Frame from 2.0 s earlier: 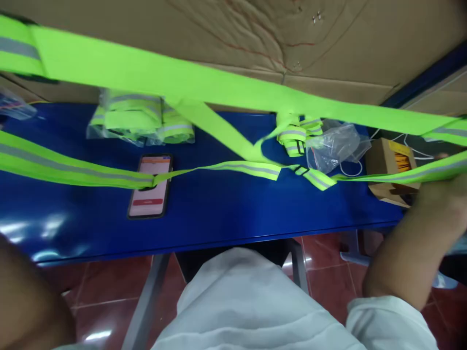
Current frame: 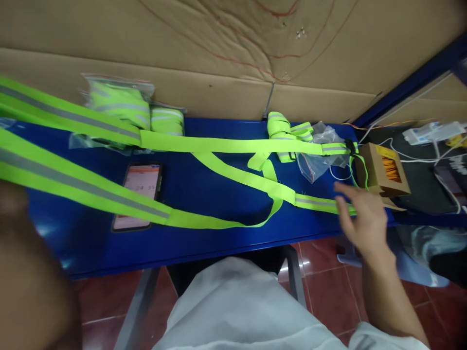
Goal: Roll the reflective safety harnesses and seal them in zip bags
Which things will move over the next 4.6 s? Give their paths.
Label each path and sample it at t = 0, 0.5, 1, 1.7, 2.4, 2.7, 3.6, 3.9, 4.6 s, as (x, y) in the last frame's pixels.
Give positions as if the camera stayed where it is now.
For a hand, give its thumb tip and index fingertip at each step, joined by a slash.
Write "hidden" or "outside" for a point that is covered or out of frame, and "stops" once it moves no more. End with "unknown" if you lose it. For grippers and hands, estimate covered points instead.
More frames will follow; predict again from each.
neon yellow reflective harness with black buckle: hidden (237, 177) (242, 183) (246, 187) (243, 189) (244, 194) (243, 206) stops
right hand: (334, 204)/(328, 191) (356, 154)/(362, 154) (357, 141)/(373, 124) (263, 175)/(251, 160) (256, 181)/(245, 166) (253, 187)/(237, 166) (263, 181)/(264, 179) (258, 178)/(262, 155) (256, 191)/(261, 188)

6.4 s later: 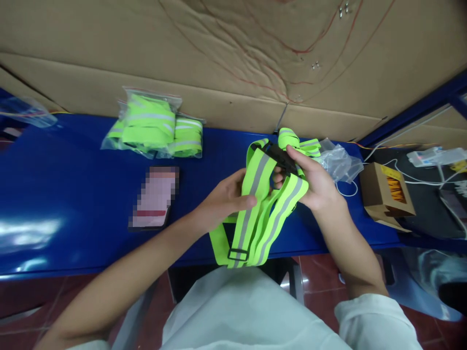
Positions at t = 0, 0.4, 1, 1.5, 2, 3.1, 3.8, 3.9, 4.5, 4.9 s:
neon yellow reflective harness with black buckle: (261, 210) (246, 211) (240, 212) (240, 209) (240, 220) (252, 206) (246, 207) (245, 208) (249, 208) (251, 205)
left hand: (262, 204)/(269, 175) (246, 176)/(247, 178) (249, 186)/(247, 191) (254, 193)/(255, 185) (260, 209)/(261, 202) (257, 204)/(257, 199) (255, 212)/(254, 213) (256, 214)/(255, 213) (270, 224)/(270, 213) (263, 220)/(265, 225)
right hand: (284, 145)/(280, 163) (268, 158)/(260, 159) (263, 170)/(266, 189) (262, 171)/(265, 195) (258, 189)/(251, 179) (274, 175)/(275, 168) (266, 178)/(264, 174) (263, 181)/(263, 176) (269, 178)/(268, 176) (270, 171)/(276, 177)

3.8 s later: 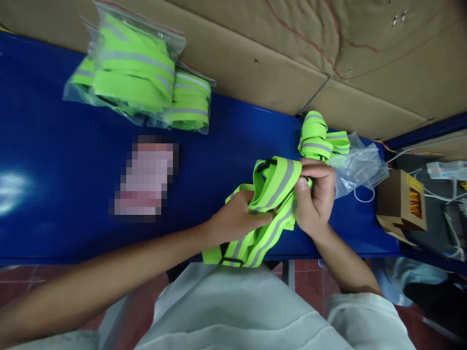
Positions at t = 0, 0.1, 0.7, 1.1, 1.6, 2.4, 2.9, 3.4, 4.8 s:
neon yellow reflective harness with black buckle: (264, 210) (263, 211) (268, 211) (270, 208) (274, 208) (266, 209) (264, 214) (266, 209) (282, 205)
left hand: (272, 215)/(270, 215) (272, 216)/(271, 215) (290, 233)/(286, 215) (285, 230)/(283, 233) (286, 234)/(293, 200) (264, 176)/(259, 190) (268, 176)/(258, 197) (249, 171)/(258, 157) (240, 215)/(250, 199)
right hand: (299, 181)/(299, 175) (295, 183)/(297, 178) (304, 182)/(303, 179) (302, 170)/(305, 177) (307, 177)/(304, 177) (309, 174)/(305, 166) (309, 174)/(305, 169) (308, 170)/(303, 166) (339, 151)/(332, 153)

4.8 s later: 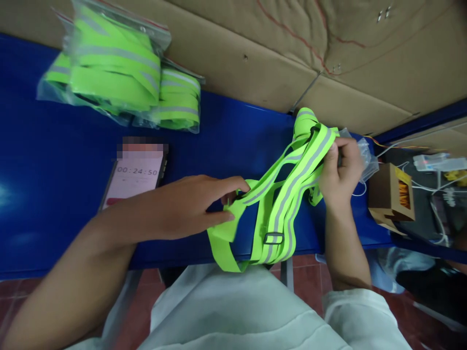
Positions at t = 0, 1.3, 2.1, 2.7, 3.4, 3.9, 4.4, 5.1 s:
neon yellow reflective harness with black buckle: (277, 202) (278, 210) (266, 211) (267, 218) (259, 218) (252, 221) (258, 220) (250, 216)
left hand: (235, 214)/(245, 198) (289, 226)/(286, 210) (270, 200)/(273, 192) (266, 218)/(269, 223) (262, 186)/(262, 168) (261, 186)/(259, 189) (272, 195)/(276, 204) (250, 162)/(261, 168)
right hand: (331, 145)/(324, 148) (315, 177)/(307, 174) (274, 177)/(273, 155) (272, 202)/(262, 168) (285, 182)/(275, 166) (281, 183)/(266, 164) (282, 177)/(269, 158) (265, 185)/(279, 189)

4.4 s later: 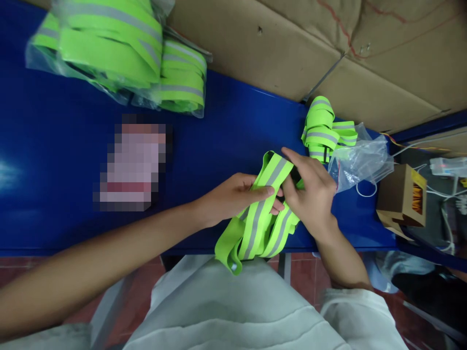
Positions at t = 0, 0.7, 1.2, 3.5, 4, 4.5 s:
neon yellow reflective harness with black buckle: (261, 216) (253, 210) (257, 204) (250, 202) (246, 185) (275, 145)
left hand: (279, 191)/(282, 200) (257, 152)/(268, 161) (264, 153)/(265, 171) (274, 185)/(268, 182) (269, 174)/(264, 167) unknown
right hand: (290, 172)/(279, 149) (271, 179)/(285, 184) (289, 164)/(297, 151) (276, 178)/(265, 193) (249, 225)/(239, 196) (263, 194)/(244, 171)

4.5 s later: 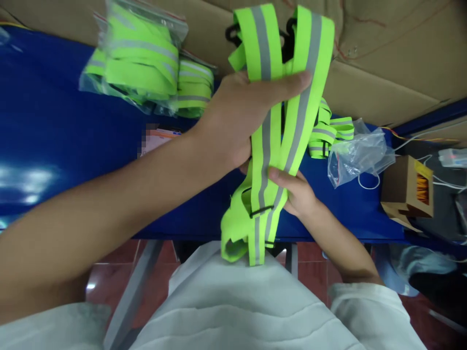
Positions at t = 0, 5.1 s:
neon yellow reflective harness with black buckle: (271, 136) (289, 111)
right hand: (262, 177)/(247, 161) (281, 199)/(301, 169)

